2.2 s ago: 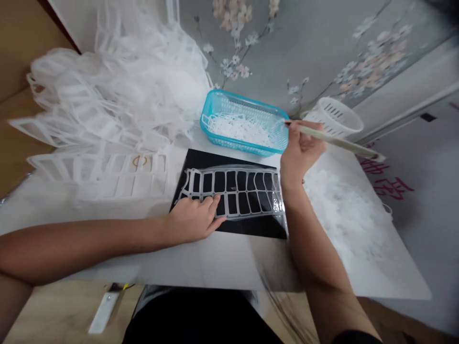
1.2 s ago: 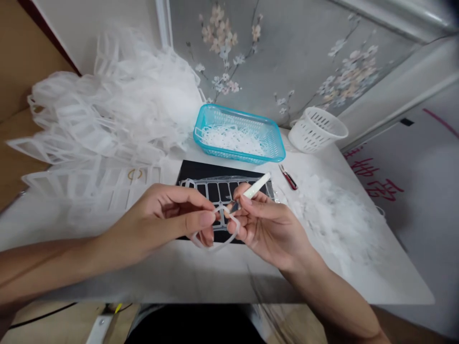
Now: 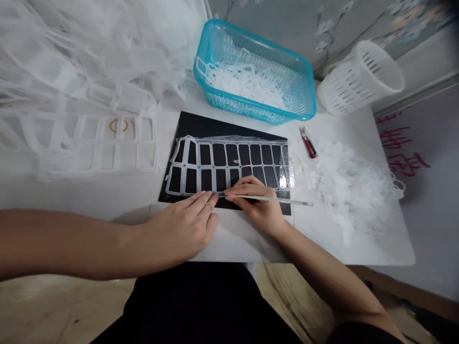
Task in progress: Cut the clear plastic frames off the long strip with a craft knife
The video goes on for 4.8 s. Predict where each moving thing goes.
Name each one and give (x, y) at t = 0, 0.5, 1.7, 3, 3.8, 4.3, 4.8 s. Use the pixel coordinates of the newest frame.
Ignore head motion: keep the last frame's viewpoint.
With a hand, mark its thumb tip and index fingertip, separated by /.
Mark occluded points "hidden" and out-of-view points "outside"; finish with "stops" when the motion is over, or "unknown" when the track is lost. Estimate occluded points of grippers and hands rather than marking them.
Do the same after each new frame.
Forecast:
white craft knife: (267, 199) (270, 200) (409, 136) (336, 276) hidden (320, 189) (288, 192)
long strip of clear plastic frames: (228, 167) (229, 168) (237, 168) (285, 213) (285, 213) (285, 213) (260, 168)
small clear plastic frame: hidden hidden hidden (314, 342) hidden (271, 32) hidden
right hand: (229, 196)/(223, 194) (230, 196)/(223, 196) (289, 113)/(280, 114) (341, 265)/(330, 268) unknown

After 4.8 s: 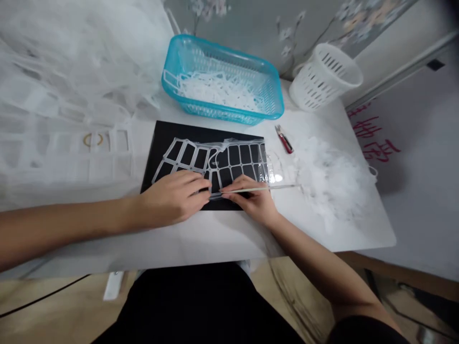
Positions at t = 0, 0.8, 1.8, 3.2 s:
white craft knife: (260, 188) (262, 192) hidden (211, 161)
long strip of clear plastic frames: (215, 168) (207, 167) (205, 171) (159, 153)
left hand: (207, 199)/(212, 196) (202, 203)/(208, 198) (205, 208)/(216, 197) (155, 183)/(171, 171)

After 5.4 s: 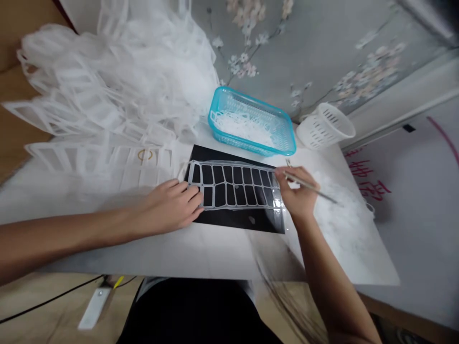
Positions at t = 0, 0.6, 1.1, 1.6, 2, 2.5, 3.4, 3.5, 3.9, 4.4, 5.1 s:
white craft knife: (308, 186) (290, 204) (347, 207) (299, 208) (259, 208) (259, 210) (260, 237) (255, 238) (301, 155) (272, 188) (244, 204)
long strip of clear plastic frames: (233, 185) (243, 198) (261, 208) (255, 222) (243, 215) (242, 216) (241, 218) (241, 217) (243, 218) (234, 221) (232, 215)
left hand: (200, 206)/(198, 198) (184, 205)/(181, 209) (204, 221)/(210, 220) (218, 220)/(227, 209) (214, 216)/(222, 211) (213, 216)/(221, 212) (210, 219)/(220, 217) (211, 220)/(222, 218) (210, 220)/(222, 218) (212, 231)/(210, 222) (207, 232)/(206, 221)
right hand: (280, 172)/(279, 172) (291, 195)/(290, 192) (342, 197)/(349, 197) (259, 202)/(260, 201) (230, 212)/(230, 211) (229, 213)/(229, 212) (228, 219)/(223, 220) (230, 213)/(225, 215) (273, 143)/(266, 146) (234, 187)/(235, 186) (213, 208)/(212, 209)

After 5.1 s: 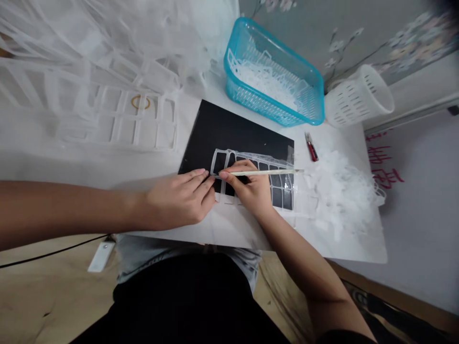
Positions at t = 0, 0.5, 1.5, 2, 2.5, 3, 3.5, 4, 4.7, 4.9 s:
white craft knife: (260, 172) (258, 187) (336, 104) (264, 184) (265, 188) (258, 188) (260, 187) (259, 184) (348, 77) (288, 181)
long strip of clear plastic frames: (251, 179) (250, 179) (251, 182) (259, 169) (259, 169) (259, 169) (259, 169) (259, 169) (255, 182) (251, 176)
small clear plastic frame: (225, 162) (222, 163) (230, 178) (235, 191) (239, 198) (232, 196) (235, 195) (234, 193) hidden hidden
left hand: (213, 198)/(212, 187) (211, 198)/(214, 189) (211, 197)/(208, 192) (215, 196)/(216, 187) (221, 202)/(228, 179) (213, 207)/(229, 174) (212, 205)/(230, 180) (211, 197)/(233, 182) (214, 221)/(214, 219) (213, 236)/(209, 229)
right hand: (222, 173)/(221, 174) (222, 178)/(216, 179) (306, 88)/(300, 98) (263, 170)/(259, 183) (264, 171)/(264, 182) (255, 173)/(256, 184) (258, 170)/(256, 183) (257, 166)/(255, 181) (302, 78)/(301, 87) (245, 175)/(246, 175)

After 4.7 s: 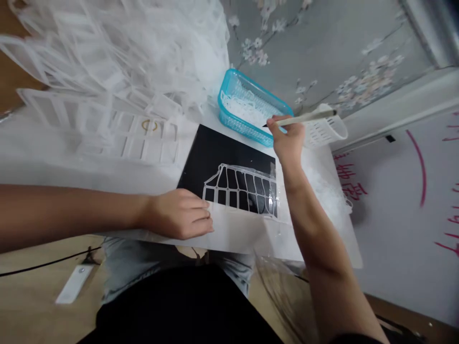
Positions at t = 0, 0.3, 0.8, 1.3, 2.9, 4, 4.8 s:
white craft knife: (301, 118) (267, 189) (250, 218) (250, 218) (288, 110) (256, 158) (248, 160)
long strip of clear plastic frames: (242, 191) (239, 187) (239, 192) hidden (244, 190) (249, 167) (244, 168)
left hand: (209, 223)/(209, 223) (208, 237)/(204, 232) (206, 240)/(199, 233) unknown
right hand: (273, 117)/(273, 122) (235, 185)/(235, 185) (215, 216)/(211, 211) (214, 216)/(210, 213) (272, 108)/(268, 115) (228, 155)/(227, 159) (221, 162)/(221, 163)

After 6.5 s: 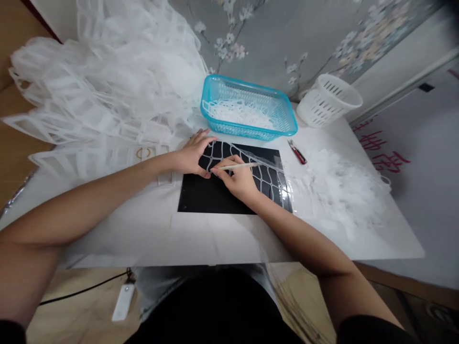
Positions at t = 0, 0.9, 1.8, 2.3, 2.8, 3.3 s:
white craft knife: (238, 166) (250, 155) (264, 162) (250, 170) stops
left hand: (212, 178)/(218, 139) (211, 170)/(214, 175) (212, 184)/(213, 191) (212, 185)/(209, 187) (210, 190)/(208, 186) (210, 189)/(208, 185)
right hand: (213, 169)/(212, 173) (223, 157)/(224, 166) (232, 166)/(234, 169) (222, 177)/(224, 180) stops

